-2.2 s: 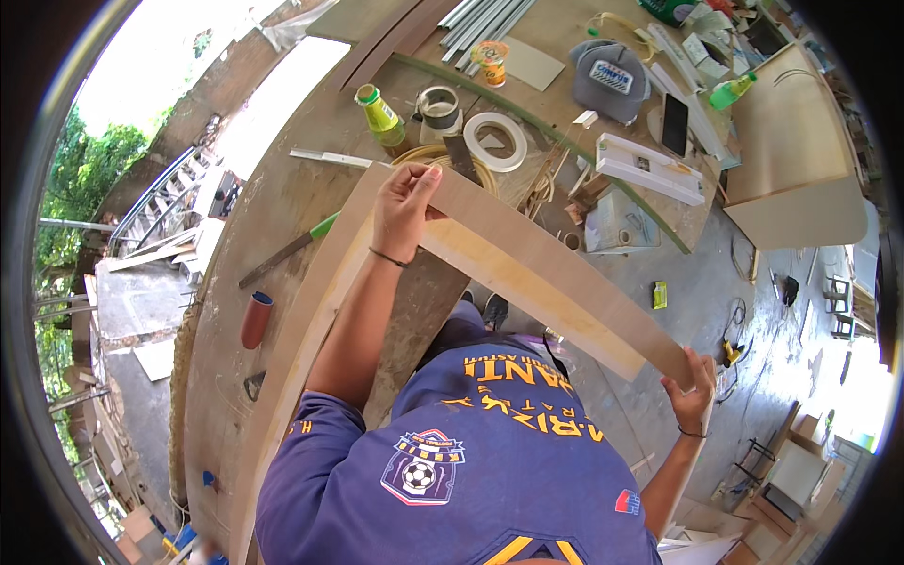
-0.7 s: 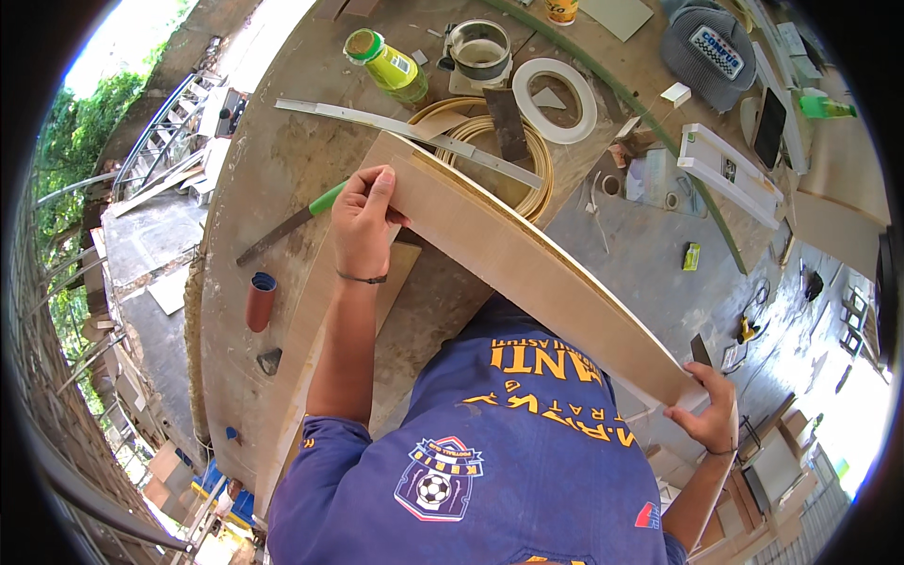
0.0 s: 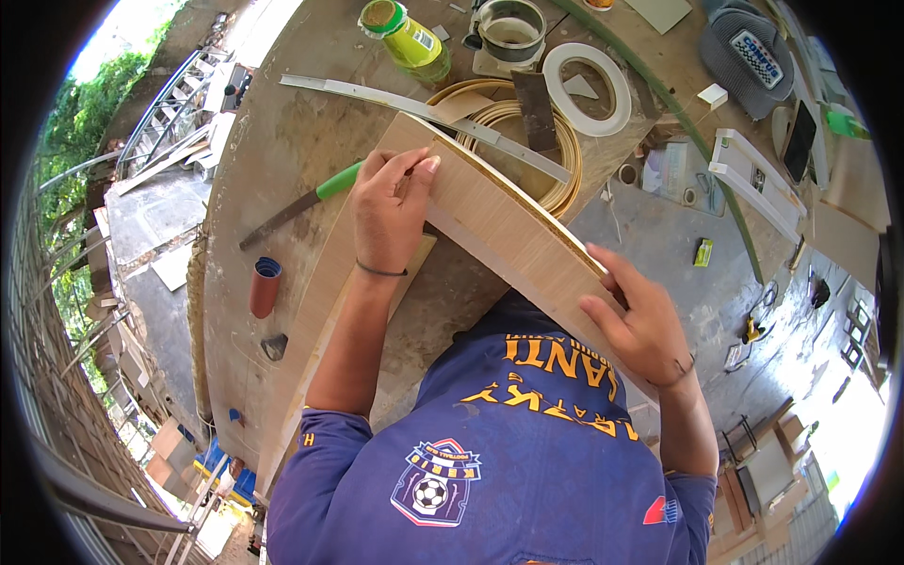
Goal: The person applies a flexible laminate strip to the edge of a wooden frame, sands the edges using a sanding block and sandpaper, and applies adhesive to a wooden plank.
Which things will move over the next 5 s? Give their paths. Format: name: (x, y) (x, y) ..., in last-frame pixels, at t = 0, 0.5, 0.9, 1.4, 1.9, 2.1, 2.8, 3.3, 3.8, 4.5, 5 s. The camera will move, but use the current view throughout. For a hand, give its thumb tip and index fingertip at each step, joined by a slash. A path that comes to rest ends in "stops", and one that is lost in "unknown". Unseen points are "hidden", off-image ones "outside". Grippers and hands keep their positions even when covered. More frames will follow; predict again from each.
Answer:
wood-grain laminate strip: (534, 251) (521, 238) (514, 229) (512, 229) stops
L-shaped wooden frame: (431, 209) (431, 207) (430, 205) (433, 209) (433, 210) (435, 208) (430, 208) (428, 209) (416, 201) stops
left hand: (430, 162)/(423, 153) (425, 162)/(415, 150) (429, 167)/(415, 130) (438, 188)/(424, 141) (433, 195)/(424, 157) (432, 194)/(425, 156) (432, 201)/(428, 152) (433, 197)/(427, 151) (420, 161)/(406, 127) (416, 177)/(407, 123) (422, 167)/(409, 126)
right hand: (588, 304)/(594, 253) (516, 227)/(506, 182) stops

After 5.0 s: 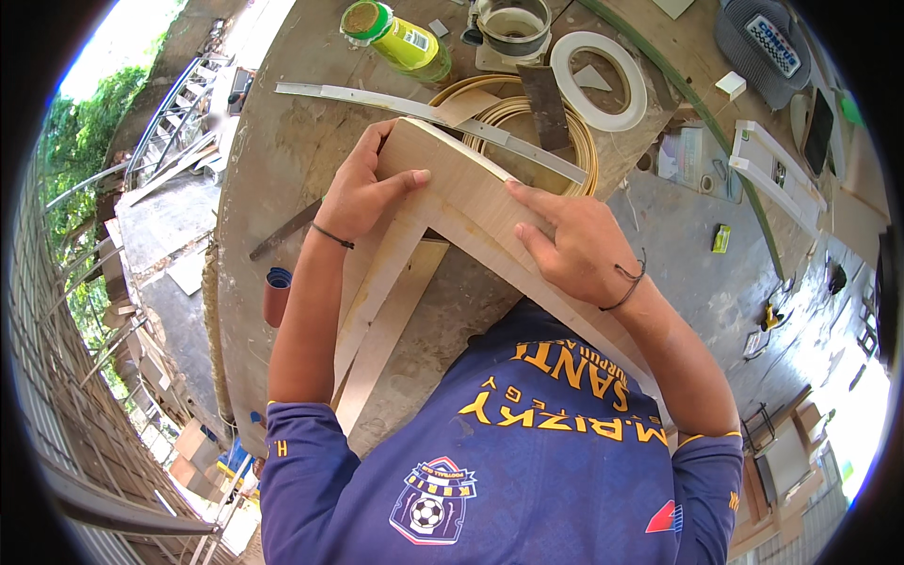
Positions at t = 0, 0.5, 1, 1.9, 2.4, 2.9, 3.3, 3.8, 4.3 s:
wood-grain laminate strip: (520, 237) (520, 236) (522, 233) (532, 239) (539, 244) (538, 240) (534, 238) (570, 267) (593, 288)
L-shaped wooden frame: (422, 208) (423, 206) (424, 207) (419, 206) (421, 207) (420, 205) (419, 205) (431, 212) (443, 210)
left hand: (429, 173)/(412, 128) (429, 173)/(411, 129) (425, 166)/(409, 131) (432, 144)/(415, 119) (432, 142)/(412, 119) (419, 148)/(412, 110) (439, 169)/(414, 113) (433, 158)/(436, 136) (398, 134)/(402, 122)
right hand: (527, 229)/(515, 189) (529, 226)/(515, 189) (532, 223)/(519, 185) (539, 239)/(528, 200) (565, 255)/(556, 225) (567, 250)/(560, 220) (565, 246)/(555, 221) (615, 292)/(613, 268) (677, 359)/(678, 348)

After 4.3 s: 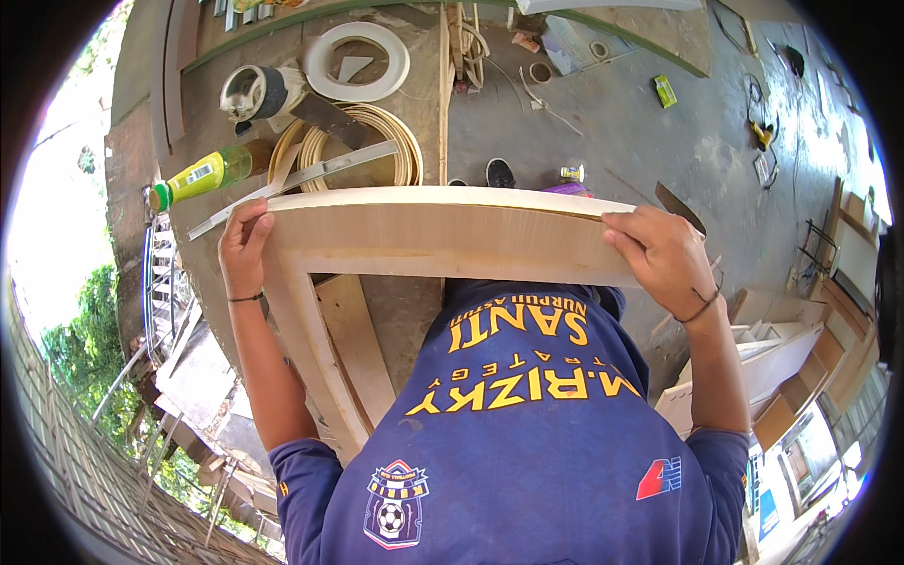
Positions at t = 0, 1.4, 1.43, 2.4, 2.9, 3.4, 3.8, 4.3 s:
wood-grain laminate strip: (473, 227) (583, 238) (590, 237) (600, 235) (602, 234) (603, 236) (585, 230) (501, 232)
L-shaped wooden frame: (294, 258) (392, 283) (406, 283) (479, 266) (483, 269) (476, 284) (412, 286) (296, 313)
left hand: (267, 218)/(265, 207) (541, 259)/(548, 197) (542, 260)/(548, 198) (539, 254)/(535, 197) (541, 253)/(531, 199) (540, 250)/(530, 197) (537, 237)/(534, 199) (499, 224)/(496, 198)
right hand: (617, 237)/(614, 223) (643, 238)/(646, 227) (654, 241)/(656, 230) (686, 236)/(684, 229) (684, 235)/(684, 231) (672, 232)/(678, 221) (620, 233)/(622, 206) (582, 238)/(575, 193)

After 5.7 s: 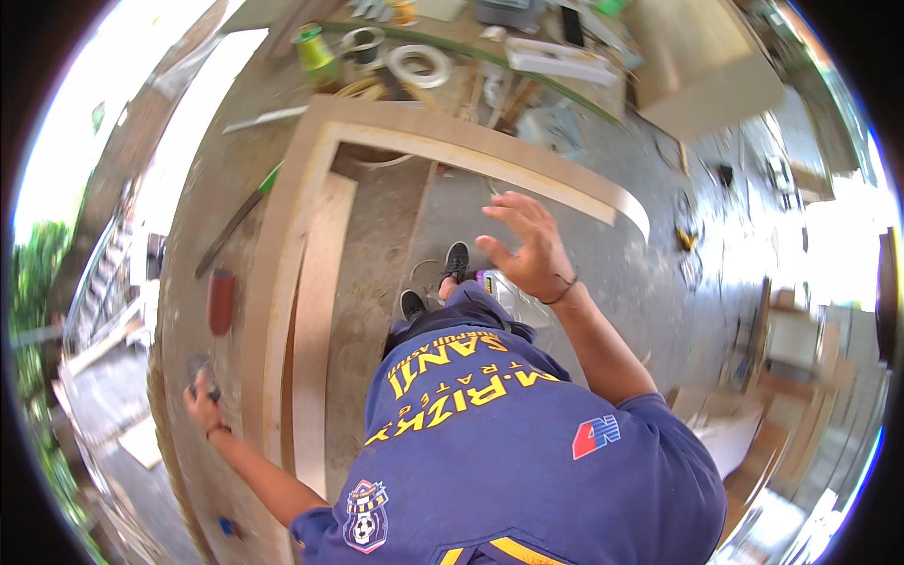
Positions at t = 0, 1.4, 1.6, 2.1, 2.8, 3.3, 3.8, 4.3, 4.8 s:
L-shaped wooden frame: (332, 131) (353, 116) (337, 119) (319, 134) (313, 141) (315, 145) (308, 153) (314, 152) (322, 149)
dark grey sanding block: (199, 373) (593, 205) (569, 191) (534, 175) (544, 177) (482, 150) (522, 162) (486, 154) (405, 135)
left hand: (202, 372)/(201, 376) (489, 163)/(504, 167) (483, 161)/(499, 165) (461, 161)/(491, 159) (411, 157)/(443, 149) (410, 156)/(448, 154) (307, 196)/(258, 172) (308, 196)/(267, 173) (312, 196)/(270, 173)
right hand: (481, 245)/(486, 213) (597, 225)/(593, 204) (575, 211)/(569, 190) (544, 194)/(533, 172) (548, 196)/(540, 174) (486, 164)/(480, 139) (525, 176)/(518, 154) (493, 170)/(485, 151) (413, 145)/(402, 133)

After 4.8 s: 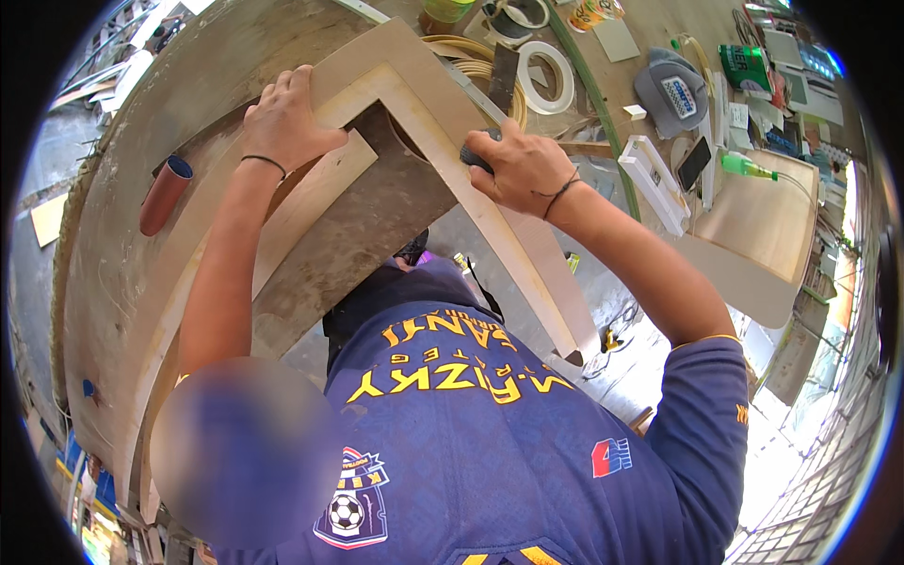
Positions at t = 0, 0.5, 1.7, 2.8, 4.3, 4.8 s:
dark grey sanding block: (479, 150) (412, 69) (410, 64) (597, 338) (443, 71) outside
green-handled metal file: (219, 127) (219, 127) (219, 127) hidden (161, 71) (435, 193)
left hand: (329, 128)/(303, 66) (335, 127)/(307, 68) (333, 125)/(307, 65) (314, 117)/(293, 58) (141, 116)/(133, 122) (321, 195)/(320, 195)
right hand: (477, 170)/(477, 143) (408, 81)/(413, 58) (409, 79)/(410, 55) (593, 349)/(609, 326) (470, 43)/(452, 51) (584, 225)/(600, 150)

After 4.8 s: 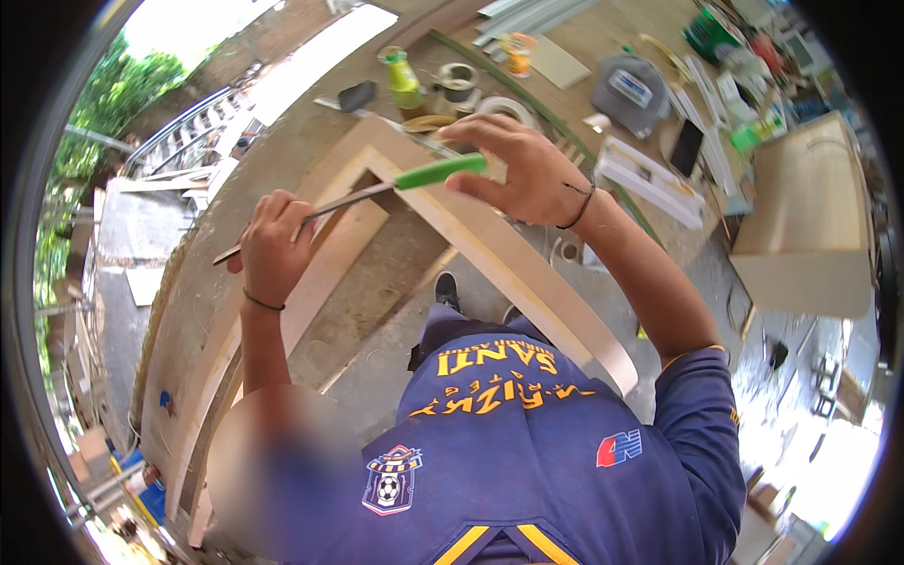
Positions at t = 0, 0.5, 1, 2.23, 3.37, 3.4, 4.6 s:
green-handled metal file: (353, 198) (604, 278) (670, 306) (680, 344) (659, 315) (661, 314) (657, 305)
left hand: (311, 219)/(307, 216) (596, 274)/(602, 275) (538, 333)/(535, 333) (551, 352)/(568, 339) (585, 355)/(580, 337) (584, 355)/(580, 337) (587, 358)/(588, 335)
right hand: (453, 187)/(447, 134) (615, 300)/(598, 273) (674, 347)/(671, 343) (669, 350)/(685, 337) (638, 331)/(657, 319) (638, 332)/(657, 318) (640, 324)/(655, 309)

